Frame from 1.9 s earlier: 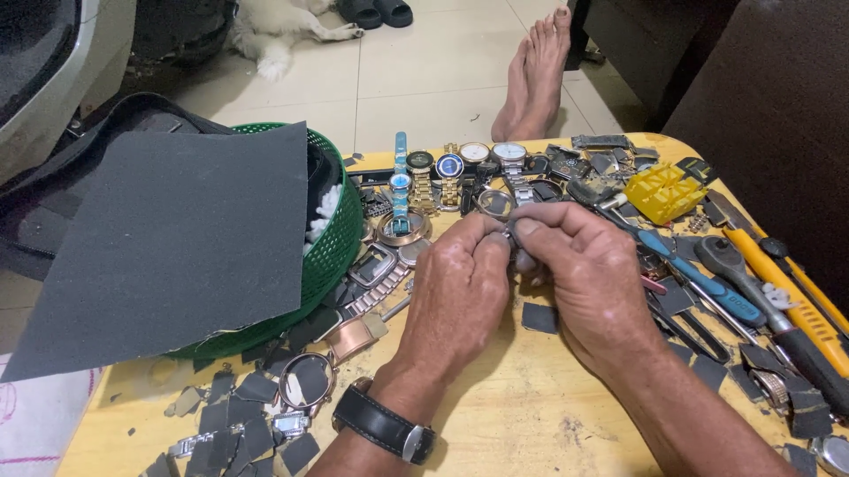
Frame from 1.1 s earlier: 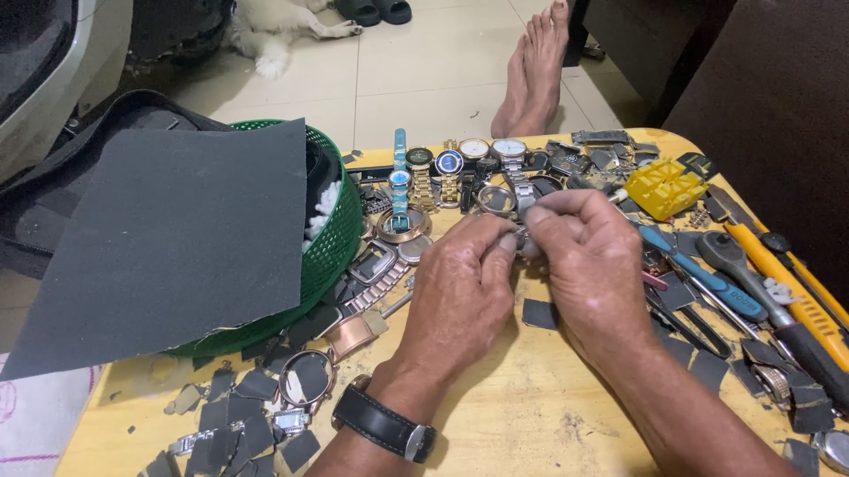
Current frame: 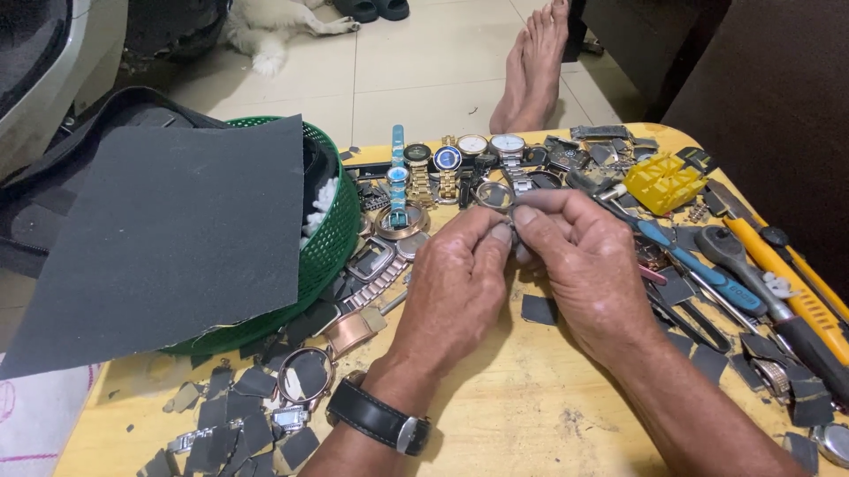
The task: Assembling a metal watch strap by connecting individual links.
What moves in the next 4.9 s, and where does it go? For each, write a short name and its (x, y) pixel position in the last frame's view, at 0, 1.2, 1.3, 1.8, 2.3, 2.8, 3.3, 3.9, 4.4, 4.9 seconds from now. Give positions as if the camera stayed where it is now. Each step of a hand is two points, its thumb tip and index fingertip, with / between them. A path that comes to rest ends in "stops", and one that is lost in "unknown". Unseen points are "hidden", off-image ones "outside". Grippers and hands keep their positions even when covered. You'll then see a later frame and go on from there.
metal watch with link strap: (512, 233) (515, 236) (516, 237) (515, 238) (528, 247) stops
small worn sandpaper scrap: (511, 219) (547, 232) (536, 255) (542, 259) hidden hidden hidden hidden hidden hidden
small dark sandpaper square: (539, 310) (539, 310) (539, 310) (530, 298) (529, 222) stops
left hand: (503, 237)/(519, 250) (491, 224)/(508, 234) (490, 225)/(509, 236) (492, 226)/(510, 235) (519, 246)/(525, 264) (518, 247)/(528, 268) (512, 240)/(526, 261) (513, 245)/(523, 265) (512, 244)/(529, 248) (517, 247)/(532, 259)
right hand: (523, 225)/(517, 212) (559, 237)/(557, 221) (552, 260)/(552, 241) (543, 308)/(553, 310) (538, 228)/(538, 213) (543, 227)/(540, 212) (537, 225)/(536, 210) (536, 223)/(532, 206) (533, 224)/(528, 206) (535, 223)/(533, 201)

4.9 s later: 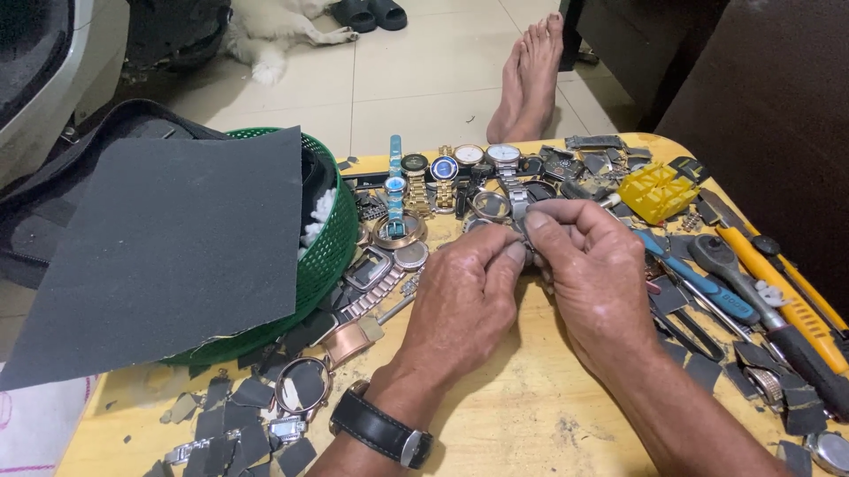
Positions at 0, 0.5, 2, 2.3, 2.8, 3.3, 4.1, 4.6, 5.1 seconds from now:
metal watch with link strap: (527, 253) (523, 246) (521, 242) (522, 247) (524, 249) (525, 247) (518, 261) (513, 241) (519, 246)
left hand: (515, 255)/(531, 266) (514, 249)/(534, 253) (510, 245)/(523, 265) (511, 247)/(523, 268) (507, 250)/(528, 274) (509, 247)/(528, 269) (510, 250)/(522, 264) (497, 242)/(525, 258) (503, 250)/(520, 269)
right hand: (533, 231)/(531, 209) (537, 226)/(523, 221) (537, 216)/(525, 227) (531, 223)/(519, 224) (535, 231)/(521, 229) (533, 226)/(524, 215) (522, 245)/(512, 221) (534, 228)/(519, 239) (531, 222)/(523, 241)

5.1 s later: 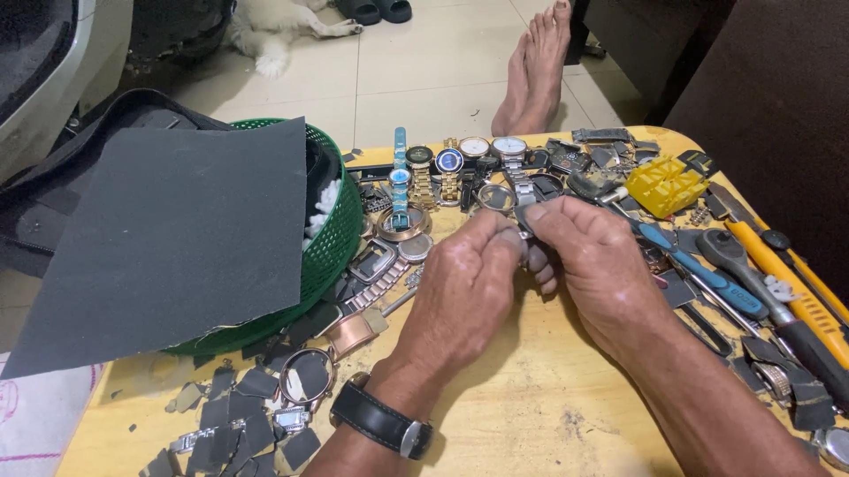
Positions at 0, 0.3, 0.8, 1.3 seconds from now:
left hand: (507, 242)/(524, 262) (505, 251)/(514, 272) (494, 232)/(514, 257) (491, 229)/(507, 253)
right hand: (536, 214)/(527, 233) (535, 228)/(523, 226) (535, 231)/(526, 213) (532, 233)/(526, 217)

